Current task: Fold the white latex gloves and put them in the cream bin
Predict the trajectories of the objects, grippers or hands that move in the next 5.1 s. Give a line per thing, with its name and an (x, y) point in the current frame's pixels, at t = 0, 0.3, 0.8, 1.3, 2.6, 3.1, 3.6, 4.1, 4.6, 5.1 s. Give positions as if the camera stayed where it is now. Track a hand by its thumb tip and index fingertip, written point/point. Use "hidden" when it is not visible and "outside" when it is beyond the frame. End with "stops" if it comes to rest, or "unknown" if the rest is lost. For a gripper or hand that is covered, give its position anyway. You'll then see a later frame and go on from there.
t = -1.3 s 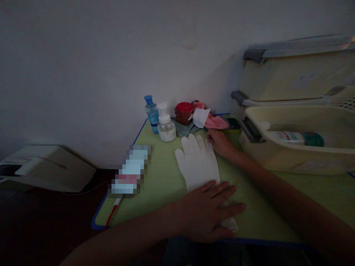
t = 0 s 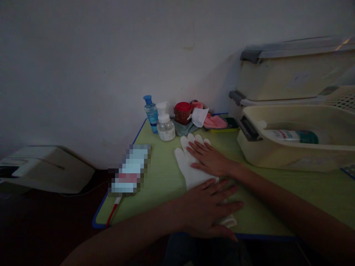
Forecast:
left hand: (239, 242)/(244, 205) (238, 241)/(243, 204) (240, 244)/(245, 205) (228, 205)/(230, 188) (174, 147)/(176, 147) (176, 150)/(177, 149) (175, 148)/(177, 148) (175, 148)/(177, 150) (181, 148)/(184, 147) (207, 231)/(203, 224)
right hand: (191, 165)/(187, 149) (187, 170)/(179, 152) (182, 182)/(174, 159) (181, 180)/(173, 165) (181, 182)/(176, 159) unknown

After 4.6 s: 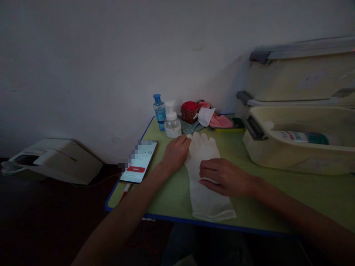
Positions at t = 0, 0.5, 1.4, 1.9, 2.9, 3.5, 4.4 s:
white latex gloves: (206, 174) (206, 174) (206, 172) (206, 172) (209, 179) (210, 187) (210, 188)
left hand: (187, 144)/(189, 144) (209, 221)/(205, 215) (206, 226)/(206, 213) (200, 207)/(208, 208) (206, 220)/(211, 220) (209, 237)/(214, 238) (186, 165)/(179, 144)
right hand: (200, 180)/(204, 180) (229, 220)/(225, 218) (229, 203)/(224, 210) (233, 208)/(223, 215) (239, 221)/(235, 233) (246, 239)/(238, 253) (244, 239)/(229, 248)

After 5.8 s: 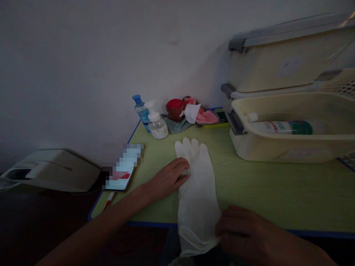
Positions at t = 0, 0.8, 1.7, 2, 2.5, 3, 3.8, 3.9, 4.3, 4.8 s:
left hand: (187, 174)/(192, 170) (189, 181)/(185, 161) (175, 168)/(164, 146) (174, 169)/(167, 149) (173, 169)/(175, 167) (178, 182)/(184, 178) (179, 195)/(189, 182) stops
right hand: (228, 241)/(223, 253) (222, 249)/(214, 256) (226, 248)/(214, 255) (202, 216)/(191, 205) (186, 188)/(180, 166) (186, 188)/(180, 166) (207, 228)/(185, 198) (210, 231)/(186, 203) (209, 223)/(189, 217) (216, 235)/(187, 224)

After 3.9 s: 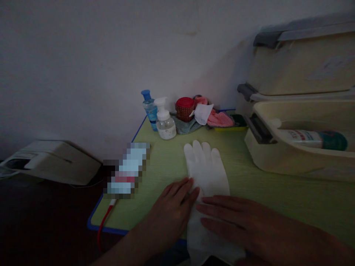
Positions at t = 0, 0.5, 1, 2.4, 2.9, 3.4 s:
white latex gloves: (211, 198) (209, 198) (209, 203) (216, 181) (207, 166) (208, 165)
right hand: (229, 256)/(200, 219) (227, 245)/(202, 235) (238, 263)/(203, 246) (230, 179)/(216, 178) (208, 145)/(207, 144) (212, 146)/(211, 133)

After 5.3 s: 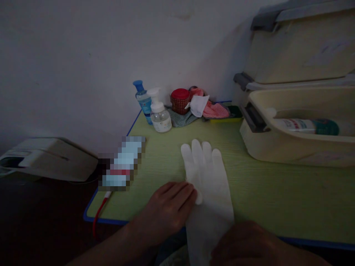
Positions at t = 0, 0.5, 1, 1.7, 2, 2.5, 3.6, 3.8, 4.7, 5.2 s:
white latex gloves: (210, 199) (210, 200) (208, 203) (201, 159) (202, 159) (202, 161) (201, 158) (201, 157) (207, 147) (217, 130)
left hand: (194, 204)/(197, 195) (185, 207)/(194, 198) (186, 228)/(193, 196) (189, 171)/(190, 163) (188, 167)/(186, 156) (188, 169)/(183, 144) (192, 180)/(199, 170) (187, 181)/(198, 171) (189, 143)/(191, 141) (195, 127)/(193, 128)

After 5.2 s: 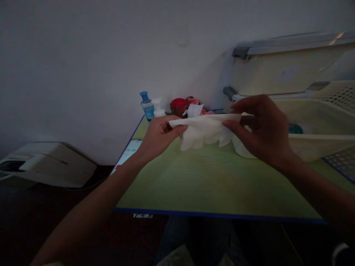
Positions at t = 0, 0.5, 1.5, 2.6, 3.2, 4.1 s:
white latex gloves: (205, 129) (200, 172) (201, 168) (200, 163) (199, 165) (201, 169)
right hand: (225, 123)/(232, 112) (207, 150)/(208, 144) (203, 154)/(202, 154) (196, 185)/(197, 187) (195, 185)/(198, 188) (221, 163)/(210, 157)

